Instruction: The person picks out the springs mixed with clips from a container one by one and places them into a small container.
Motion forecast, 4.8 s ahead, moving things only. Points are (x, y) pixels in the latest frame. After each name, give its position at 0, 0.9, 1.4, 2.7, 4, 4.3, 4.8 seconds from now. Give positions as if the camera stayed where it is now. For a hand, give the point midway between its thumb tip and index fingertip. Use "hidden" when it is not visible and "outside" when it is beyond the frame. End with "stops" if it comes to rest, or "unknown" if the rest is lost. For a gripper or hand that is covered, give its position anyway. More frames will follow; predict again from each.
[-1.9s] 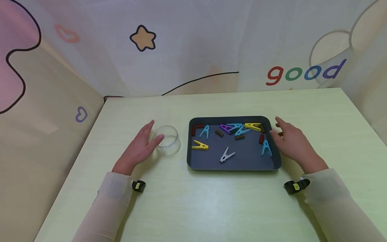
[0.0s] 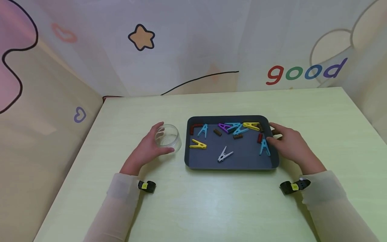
right hand: (264, 129) (266, 128) (267, 125) (254, 133) (254, 141) (253, 141) (247, 143)

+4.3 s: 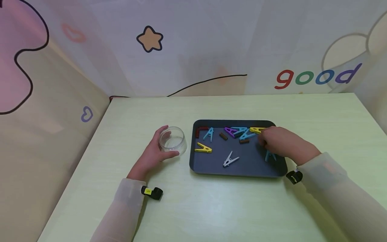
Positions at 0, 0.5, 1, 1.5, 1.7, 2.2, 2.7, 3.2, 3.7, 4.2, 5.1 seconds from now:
right hand: (260, 147) (254, 148) (253, 149) (246, 148) (244, 148) (237, 146) (229, 145) (224, 145) (220, 144) (215, 141) (208, 138)

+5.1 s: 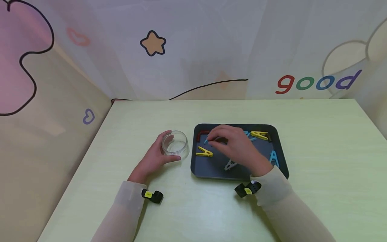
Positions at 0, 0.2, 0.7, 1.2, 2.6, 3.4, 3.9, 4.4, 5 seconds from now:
right hand: (209, 141) (208, 141) (204, 141) (200, 139) (188, 139) (184, 141) (184, 142) stops

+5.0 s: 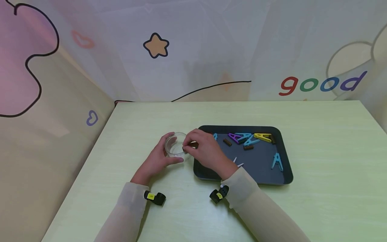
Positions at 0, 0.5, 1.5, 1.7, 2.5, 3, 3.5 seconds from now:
red spring: (184, 151) (173, 148) stops
right hand: (186, 146) (187, 146) (190, 144) (192, 142) (202, 140) (207, 137) (217, 136)

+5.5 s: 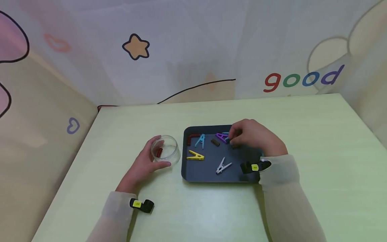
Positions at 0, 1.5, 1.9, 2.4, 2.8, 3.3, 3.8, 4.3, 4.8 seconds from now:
right hand: (230, 140) (231, 145) (227, 146) (226, 147) (225, 147) (223, 145) (218, 142) (213, 136) (211, 135)

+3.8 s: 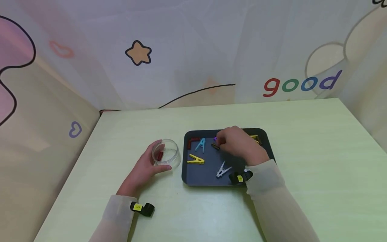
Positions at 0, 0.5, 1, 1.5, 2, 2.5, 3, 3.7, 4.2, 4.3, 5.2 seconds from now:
right hand: (219, 145) (213, 139) (211, 138) (209, 137) (202, 140) (198, 141) (195, 142) (186, 145) (182, 147) (182, 148) (177, 153)

